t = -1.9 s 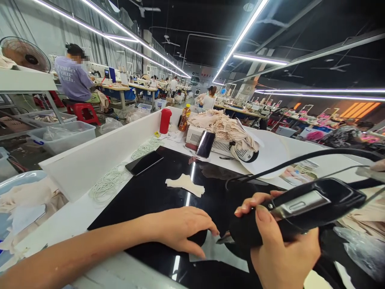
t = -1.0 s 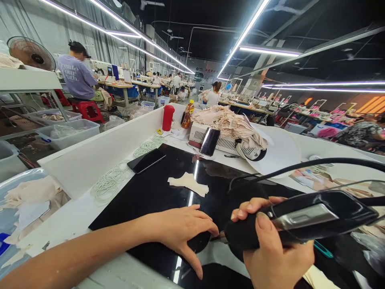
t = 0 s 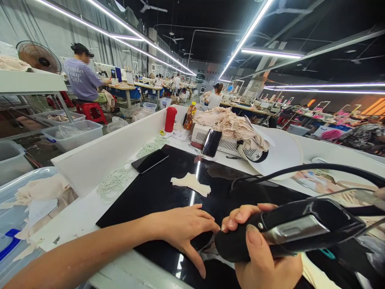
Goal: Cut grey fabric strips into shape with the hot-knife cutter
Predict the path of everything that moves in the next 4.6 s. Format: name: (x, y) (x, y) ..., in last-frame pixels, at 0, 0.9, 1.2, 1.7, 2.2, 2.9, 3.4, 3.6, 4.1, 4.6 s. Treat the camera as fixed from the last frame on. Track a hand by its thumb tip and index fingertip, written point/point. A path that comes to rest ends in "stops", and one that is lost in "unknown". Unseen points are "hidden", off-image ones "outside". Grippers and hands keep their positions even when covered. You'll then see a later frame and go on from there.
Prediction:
black hot-knife cutter: (289, 229) (313, 224) (305, 223) (312, 233) (327, 255) (343, 257) (336, 247) (323, 243) (330, 239) (322, 244)
translucent grey fabric piece: (212, 250) (211, 240) (210, 244) (211, 242) (211, 243) (219, 242) (220, 246) (220, 245) stops
left hand: (207, 288)/(229, 237) (210, 240)/(216, 224) (219, 284)/(223, 240) (216, 285)/(222, 240) (218, 284)/(222, 239) (207, 234)/(213, 237) (210, 254)/(216, 253) (211, 255)/(215, 254) (212, 259)/(221, 258) (212, 270)/(222, 263)
right hand: (246, 220)/(259, 208) (270, 210)/(290, 205) (261, 209)/(279, 204) (263, 218)/(278, 211) (280, 239)/(290, 226) (292, 236)/(310, 228) (283, 227)/(302, 219) (273, 226)/(290, 217) (277, 220)/(297, 216) (271, 226)/(288, 218)

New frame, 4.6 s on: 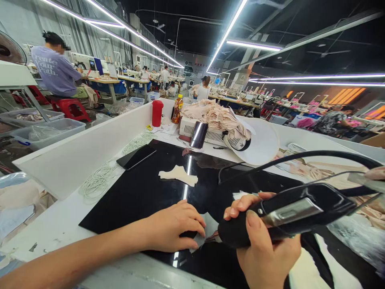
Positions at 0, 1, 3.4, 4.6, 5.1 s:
black hot-knife cutter: (284, 214) (317, 216) (310, 194) stops
translucent grey fabric piece: (206, 226) (209, 231) (197, 212) (177, 174) (180, 175)
left hand: (198, 252)/(207, 244) (204, 263)/(214, 243) (193, 206)/(193, 205) (171, 174)/(178, 165) (173, 173)/(179, 168)
right hand: (245, 205)/(259, 196) (269, 201)/(290, 196) (205, 203)/(206, 207) (183, 172)/(182, 174) unknown

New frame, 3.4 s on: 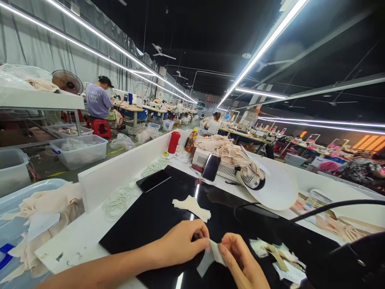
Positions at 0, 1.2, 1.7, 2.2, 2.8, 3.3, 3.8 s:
translucent grey fabric piece: (212, 254) (190, 204) (194, 206) stops
left hand: (209, 244)/(208, 244) (185, 204)/(192, 194) (188, 203)/(194, 199) (214, 255)/(221, 266) outside outside outside
right hand: (222, 244)/(222, 249) (197, 204)/(195, 205) unknown

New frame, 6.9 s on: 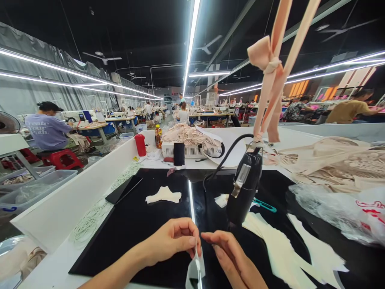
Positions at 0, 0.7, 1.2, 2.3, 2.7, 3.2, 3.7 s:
translucent grey fabric piece: (196, 267) (199, 241) stops
translucent grey fabric piece: (319, 252) (319, 252) (319, 252) (308, 241) (318, 252) (296, 228) (302, 232)
left hand: (202, 241)/(195, 244) (190, 241)/(196, 246) (189, 244)/(194, 240) stops
right hand: (214, 247)/(204, 241) (212, 250)/(206, 252) (295, 259)/(286, 253) (297, 224)/(303, 225) (318, 225)/(321, 225) (289, 226)/(296, 224) (295, 226)/(300, 224)

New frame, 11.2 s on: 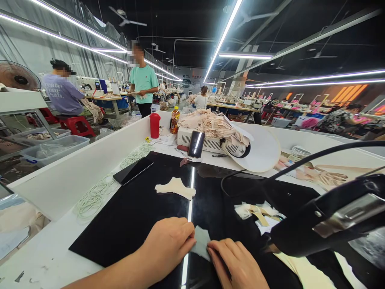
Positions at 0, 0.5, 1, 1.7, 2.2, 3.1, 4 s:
black hot-knife cutter: (331, 218) (331, 218) (331, 218) (331, 218) (313, 201) (256, 192) (247, 189)
translucent grey fabric piece: (201, 242) (200, 241) (205, 237) (212, 252) stops
translucent grey fabric piece: (201, 241) (200, 241) (205, 236) (212, 252) stops
left hand: (193, 241)/(189, 244) (187, 233)/(186, 237) (214, 258)/(212, 249) (212, 263)/(208, 252) (213, 267)/(206, 255) (213, 271)/(205, 256) (211, 270)/(206, 253)

